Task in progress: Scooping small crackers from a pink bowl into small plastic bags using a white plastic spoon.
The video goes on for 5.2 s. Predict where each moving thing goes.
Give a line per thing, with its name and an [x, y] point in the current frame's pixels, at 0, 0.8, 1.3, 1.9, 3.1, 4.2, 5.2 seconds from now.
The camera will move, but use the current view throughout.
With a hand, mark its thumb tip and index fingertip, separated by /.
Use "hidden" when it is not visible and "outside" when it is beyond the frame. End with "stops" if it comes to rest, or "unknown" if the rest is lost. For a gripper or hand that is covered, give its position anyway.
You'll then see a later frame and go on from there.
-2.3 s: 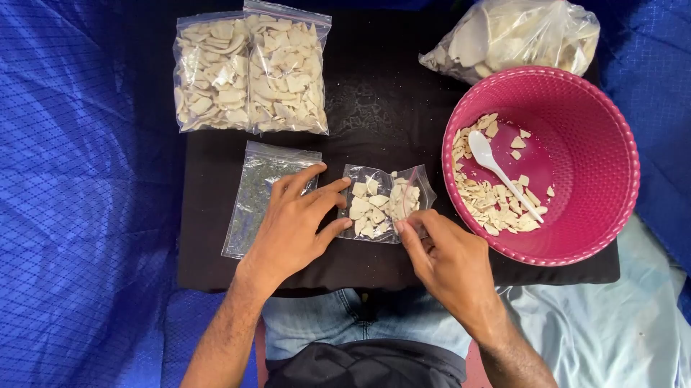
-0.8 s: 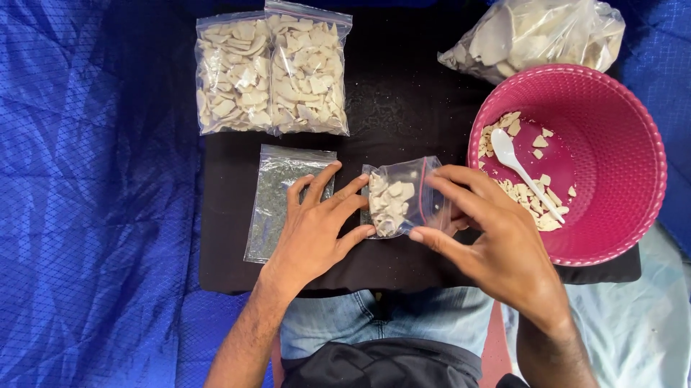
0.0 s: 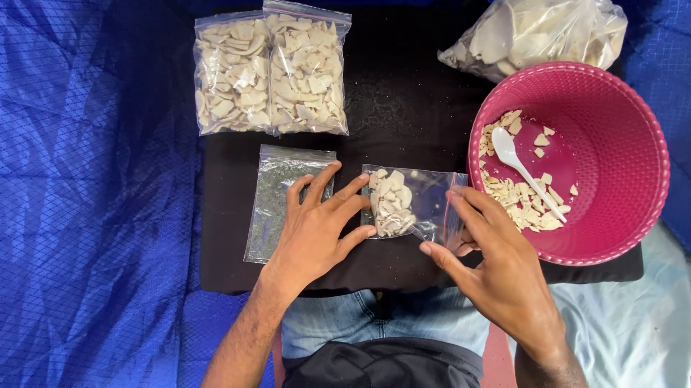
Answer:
white plastic spoon: [523, 170] [523, 170] [523, 170] [523, 170] [546, 126] [565, 194] [546, 223]
small zip bag partly filled with crackers: [412, 205] [413, 206] [413, 207] [427, 215] [430, 211] [424, 207] [420, 210]
left hand: [374, 228]/[366, 206] [374, 233]/[367, 207] [375, 231]/[368, 205] [442, 281]/[457, 189] [471, 259]/[439, 255] [460, 256]/[425, 249] [444, 252]/[435, 260]
right hand: [430, 253]/[451, 194] [426, 251]/[447, 197] [434, 259]/[449, 209] [439, 290]/[437, 235] [561, 156]/[564, 137] [586, 208]/[581, 194] [571, 242]/[570, 225]

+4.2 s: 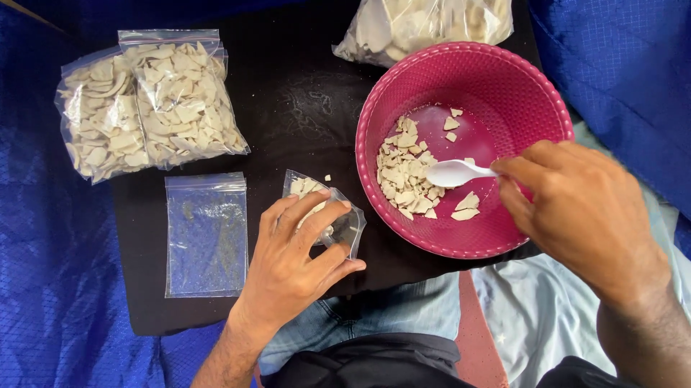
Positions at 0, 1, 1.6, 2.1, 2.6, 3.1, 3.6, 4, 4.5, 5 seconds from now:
white plastic spoon: [473, 171] [435, 213] [442, 173] [442, 185] [445, 187] [447, 201] [428, 208] [469, 164] [471, 188] [401, 220]
left hand: [370, 256]/[332, 256] [361, 252]/[348, 264] [354, 249]/[345, 262] [362, 258]/[349, 260] stops
right hand: [497, 182]/[494, 167] [468, 225]/[465, 208] [465, 185]/[468, 169] [471, 194]/[465, 182] [473, 193]/[477, 186] [472, 209]/[472, 197] [464, 217]/[463, 205] [494, 171]/[494, 163] [500, 194]/[501, 189] [435, 223]/[433, 214]

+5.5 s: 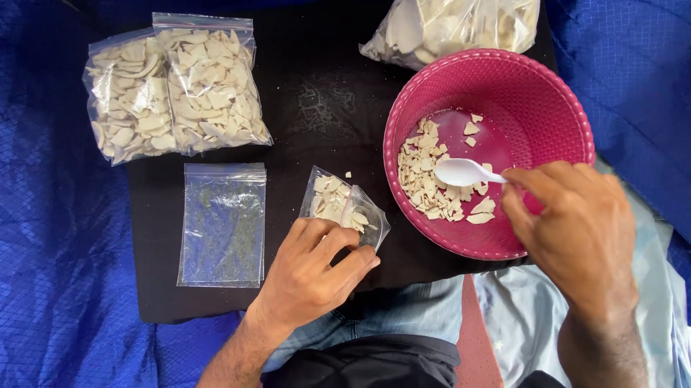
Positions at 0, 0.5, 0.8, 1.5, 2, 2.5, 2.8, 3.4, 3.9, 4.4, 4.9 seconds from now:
white plastic spoon: [482, 175] [469, 201] [432, 209] [475, 200] [440, 209] [481, 163] [462, 170] [460, 181] [471, 198] [470, 204] [487, 162]
right hand: [504, 186]/[507, 177] [493, 209]/[489, 200] [464, 216]/[466, 208] [502, 207]/[498, 202] [468, 218]/[469, 209] [502, 172]/[501, 165] [484, 179]/[485, 172] [491, 192]/[489, 185] [492, 202]/[491, 199] [499, 209]/[502, 204] [512, 171]/[512, 162]

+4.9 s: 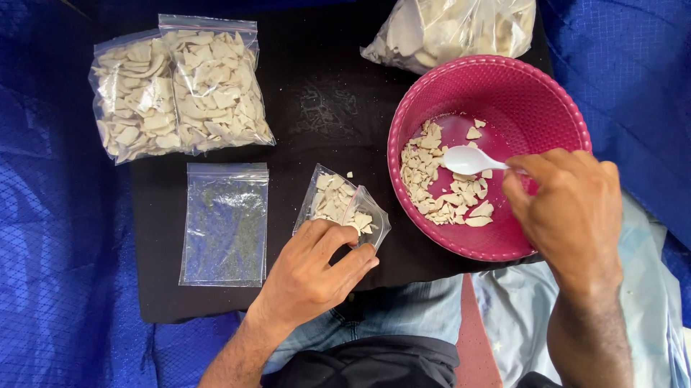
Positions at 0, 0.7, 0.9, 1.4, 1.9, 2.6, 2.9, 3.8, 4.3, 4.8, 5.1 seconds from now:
white plastic spoon: [486, 163] [466, 181] [467, 180] [414, 214] [526, 167] [510, 177] [481, 184] [447, 199] [475, 199] [487, 194] [474, 206]
left hand: [373, 250]/[365, 251] [336, 225]/[347, 225] [341, 227]/[345, 208] [369, 238]/[350, 205] [327, 218]/[349, 213] [337, 229]/[363, 219] [348, 223]/[371, 213] [347, 270]/[362, 202] [352, 245]/[334, 251] [342, 237]/[351, 255] [343, 238]/[354, 254]
right hand: [511, 171]/[510, 162] [490, 186]/[488, 179] [492, 186]/[487, 181] [443, 225]/[447, 214] [553, 179]/[554, 168] [536, 183]/[536, 179] [503, 187]/[503, 182] [478, 205]/[480, 203] [502, 205]/[498, 204] [509, 198]/[509, 198] [500, 208]/[494, 207]

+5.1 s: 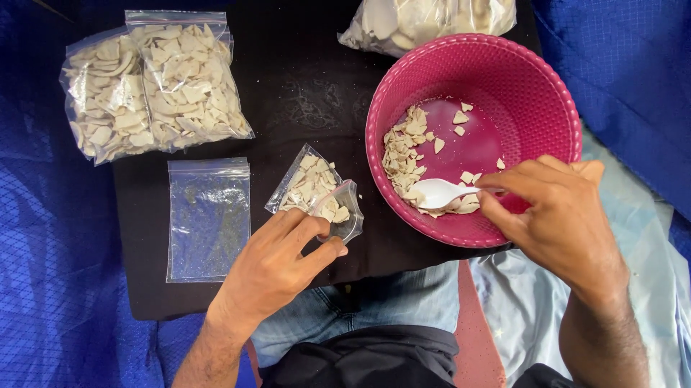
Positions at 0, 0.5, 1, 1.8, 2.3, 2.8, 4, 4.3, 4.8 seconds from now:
white plastic spoon: [458, 191] [457, 188] [464, 146] [456, 143] [379, 186] [454, 126] [477, 119] [447, 137] [389, 189]
left hand: [322, 229]/[333, 245] [335, 231]/[330, 246] [344, 241]/[318, 243] [315, 217]/[312, 200] [335, 224]/[315, 197] [300, 211]/[312, 213] [316, 217]/[313, 197] [318, 218]/[313, 198] [336, 228]/[315, 195]
right hand: [483, 191]/[477, 191] [492, 186]/[492, 185] [493, 149]/[494, 145] [479, 148]/[477, 145] [414, 193]/[410, 185] [477, 132]/[473, 124] [500, 124]/[499, 117] [471, 137]/[467, 132] [416, 197]/[419, 189]

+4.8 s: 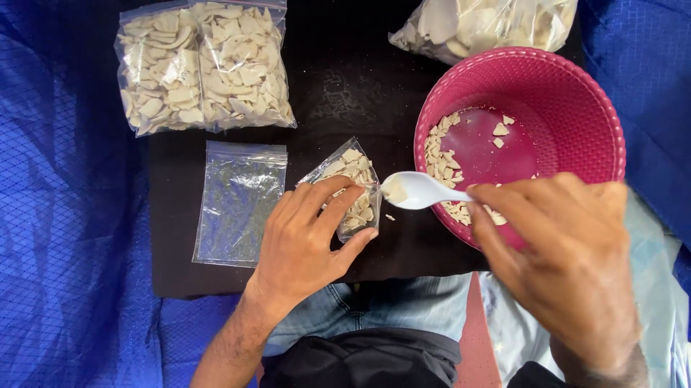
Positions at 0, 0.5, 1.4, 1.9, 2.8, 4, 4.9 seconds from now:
white plastic spoon: [438, 193] [494, 161] [514, 191] [462, 228] [358, 268] [414, 263] [379, 295]
small zip bag partly filled with crackers: [349, 188] [344, 186] [355, 188] [350, 188] [357, 197] [366, 217] [338, 215]
left hand: [375, 225]/[359, 191] [340, 216]/[347, 194] [384, 225]/[385, 203] [392, 246]/[385, 211] [300, 172]/[322, 147] [331, 256]/[323, 220] [329, 252]/[320, 219]
right hand: [465, 203]/[471, 196] [523, 168]/[529, 165] [545, 195]/[545, 188] [496, 225]/[500, 225] [364, 266]/[381, 242] [415, 242]/[407, 237] [358, 250]/[357, 237]

